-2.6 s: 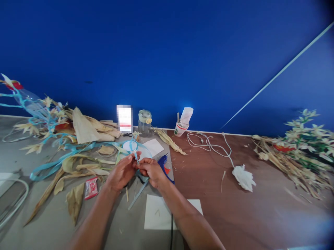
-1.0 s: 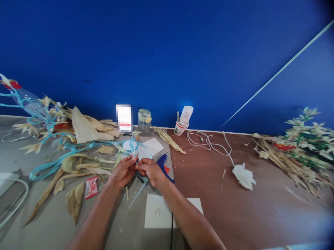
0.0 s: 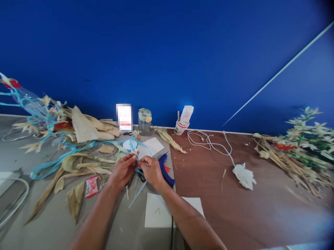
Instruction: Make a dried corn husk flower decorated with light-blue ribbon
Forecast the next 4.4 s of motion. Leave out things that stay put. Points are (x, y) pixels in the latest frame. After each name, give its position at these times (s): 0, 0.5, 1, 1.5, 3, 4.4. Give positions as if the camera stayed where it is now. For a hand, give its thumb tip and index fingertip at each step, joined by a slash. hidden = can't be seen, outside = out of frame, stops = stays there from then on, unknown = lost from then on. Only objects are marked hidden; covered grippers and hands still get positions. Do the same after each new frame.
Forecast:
light-blue ribbon: (134, 145) (134, 145) (134, 146) (134, 147) (139, 154) (140, 157)
right hand: (141, 163)/(139, 167) (142, 162)/(140, 167) (140, 163)/(138, 168) (139, 163)/(137, 167) (145, 159)/(145, 159) (165, 180)/(167, 168)

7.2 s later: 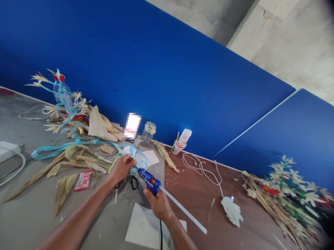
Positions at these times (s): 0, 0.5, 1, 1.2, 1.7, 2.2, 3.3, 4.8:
blue hot glue gun: (150, 181) (151, 182) (153, 182) (153, 185) (152, 194) stops
small corn husk flower: (135, 161) (135, 161) (134, 160) (134, 160) (138, 162) (140, 166) (140, 168) (143, 167)
left hand: (137, 160)/(133, 164) (137, 161)/(134, 164) (136, 160)/(133, 164) (136, 160)/(133, 163) (139, 162)/(136, 165) (142, 165)/(136, 167) (142, 168)/(141, 168) (144, 165)/(143, 166)
right hand: (145, 189)/(145, 191) (145, 189)/(146, 191) (148, 190)/(149, 191) (154, 195)/(155, 189) (158, 170)/(153, 165) (144, 171)/(142, 170) (141, 177)/(142, 174) (141, 169)/(148, 169)

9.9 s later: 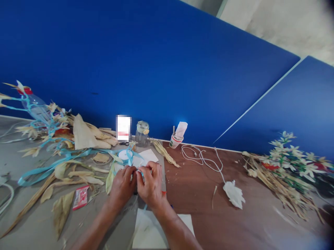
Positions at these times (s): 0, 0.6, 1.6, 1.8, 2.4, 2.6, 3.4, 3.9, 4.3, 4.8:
left hand: (135, 173)/(137, 171) (136, 173)/(138, 172) (137, 173)/(139, 173) (137, 173)/(139, 173) (139, 174)/(140, 176) (140, 174)/(141, 178) (143, 176)/(144, 181) stops
right hand: (140, 172)/(138, 169) (141, 174)/(139, 173) (151, 162)/(147, 166) (147, 165)/(146, 169) (148, 164)/(146, 168) (147, 165)/(146, 169) (146, 171)/(142, 172) (150, 169)/(146, 169) (149, 171)/(145, 173) (149, 173)/(147, 175)

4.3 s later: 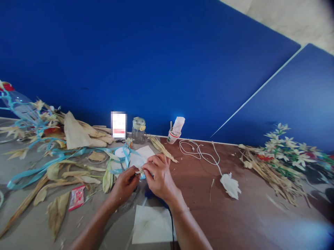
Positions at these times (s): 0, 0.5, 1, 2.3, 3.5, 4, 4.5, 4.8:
left hand: (139, 174)/(141, 179) (139, 174)/(140, 179) (140, 173)/(140, 179) (129, 164)/(132, 163) (134, 170)/(137, 170) (133, 169)/(136, 169) stops
right hand: (146, 169)/(142, 171) (146, 170)/(144, 173) (149, 168)/(143, 172) (143, 168)/(142, 171) (141, 169)/(138, 172) (140, 170)/(135, 173) stops

